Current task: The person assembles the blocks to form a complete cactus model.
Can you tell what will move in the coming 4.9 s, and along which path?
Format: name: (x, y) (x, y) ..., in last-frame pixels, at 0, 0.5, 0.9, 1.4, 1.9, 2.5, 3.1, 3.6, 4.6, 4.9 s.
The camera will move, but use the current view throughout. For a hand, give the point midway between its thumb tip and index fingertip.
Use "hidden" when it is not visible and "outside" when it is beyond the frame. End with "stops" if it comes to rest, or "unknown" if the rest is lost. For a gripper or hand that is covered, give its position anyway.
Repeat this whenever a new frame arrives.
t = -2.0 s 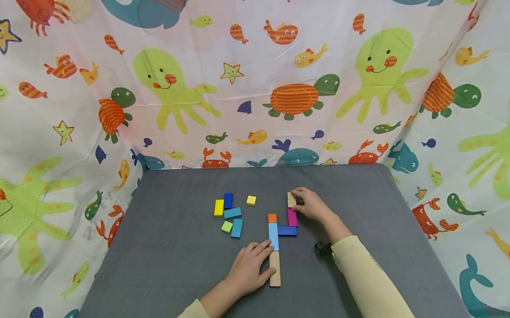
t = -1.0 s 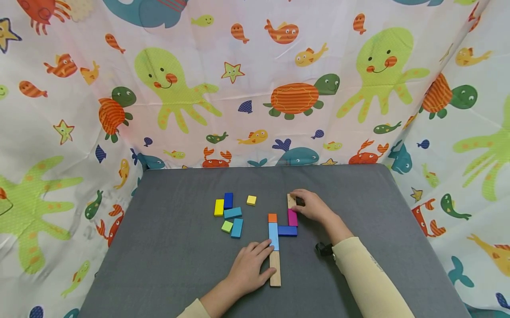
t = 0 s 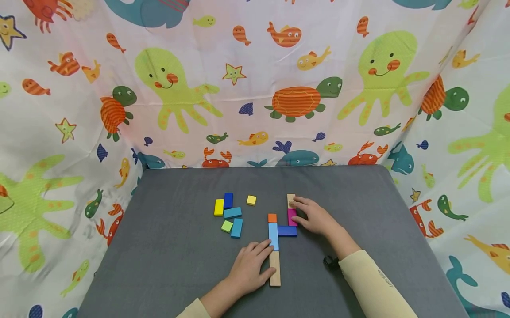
teal rectangular block: (237, 228) (237, 228) (237, 228) (238, 227) (237, 227) (245, 228) (258, 217) (267, 204) (272, 204) (272, 205)
left hand: (277, 256) (278, 255) (270, 245) (245, 225) (241, 226) (249, 226) (261, 214) (271, 202) (276, 202) (276, 202)

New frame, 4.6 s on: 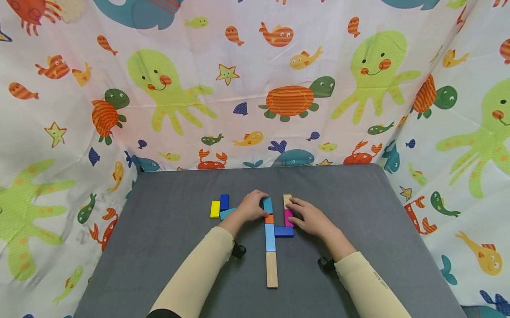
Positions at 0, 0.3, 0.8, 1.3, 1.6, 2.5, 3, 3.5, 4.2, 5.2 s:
teal rectangular block: (227, 213) (227, 213) (227, 213) (227, 213) (227, 213) (232, 212) (234, 212) (240, 212) (242, 219) (253, 202)
left hand: (271, 204) (271, 204) (271, 205) (271, 206) (271, 206) (246, 200) (241, 209) (246, 206) (245, 218) (256, 202)

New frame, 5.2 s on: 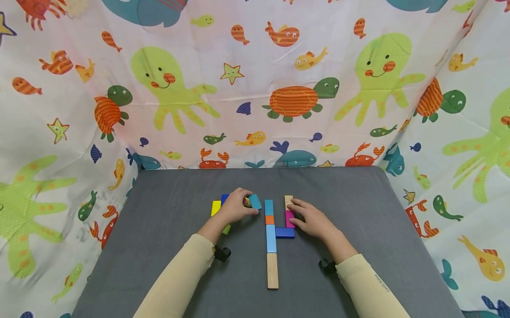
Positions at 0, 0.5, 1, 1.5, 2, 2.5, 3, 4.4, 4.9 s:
teal rectangular block: (255, 202) (261, 193) (263, 191) (267, 190) stops
small yellow cube: (248, 202) hidden hidden hidden hidden hidden (251, 203) (261, 181) (267, 180)
left hand: (258, 202) (264, 192) (266, 190) (269, 189) (269, 190) (261, 189) (254, 200) (264, 181) (267, 179)

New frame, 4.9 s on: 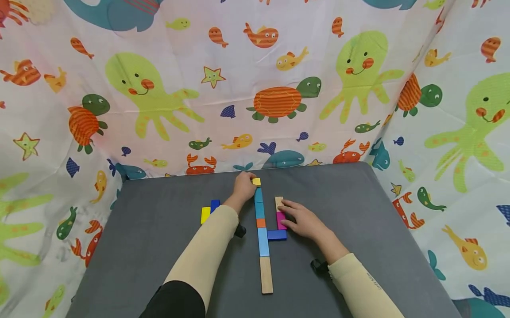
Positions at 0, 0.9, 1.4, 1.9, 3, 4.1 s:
left hand: (257, 181) (254, 182) (241, 192) (224, 209) (208, 214) (210, 219)

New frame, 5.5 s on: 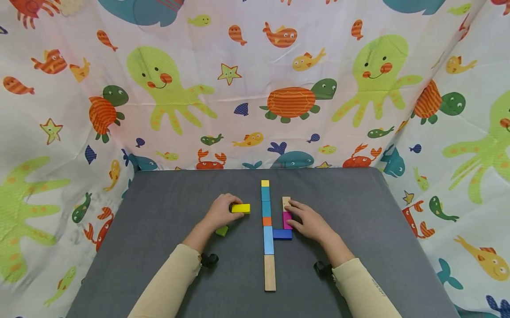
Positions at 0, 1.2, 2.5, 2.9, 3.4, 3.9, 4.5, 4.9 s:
yellow rectangular block: (241, 208) (251, 212) stops
left hand: (245, 209) (255, 213) (257, 212) (257, 212) (247, 201) (226, 199) (226, 201) (230, 201)

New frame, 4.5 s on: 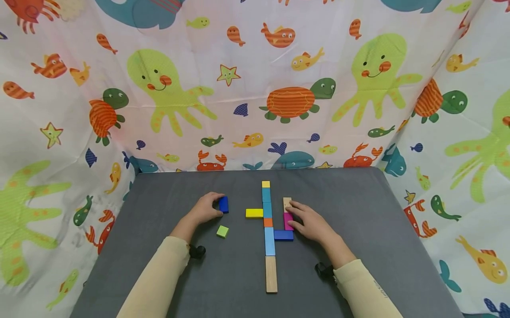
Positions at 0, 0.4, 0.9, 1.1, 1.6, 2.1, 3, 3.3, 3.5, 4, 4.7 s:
dark blue rectangular block: (224, 205) (228, 205) (238, 201) (242, 199) (246, 200) stops
left hand: (227, 203) (231, 203) (241, 199) (245, 199) (250, 198) (251, 199) (243, 198) (235, 207) (228, 214) (225, 229) (229, 226)

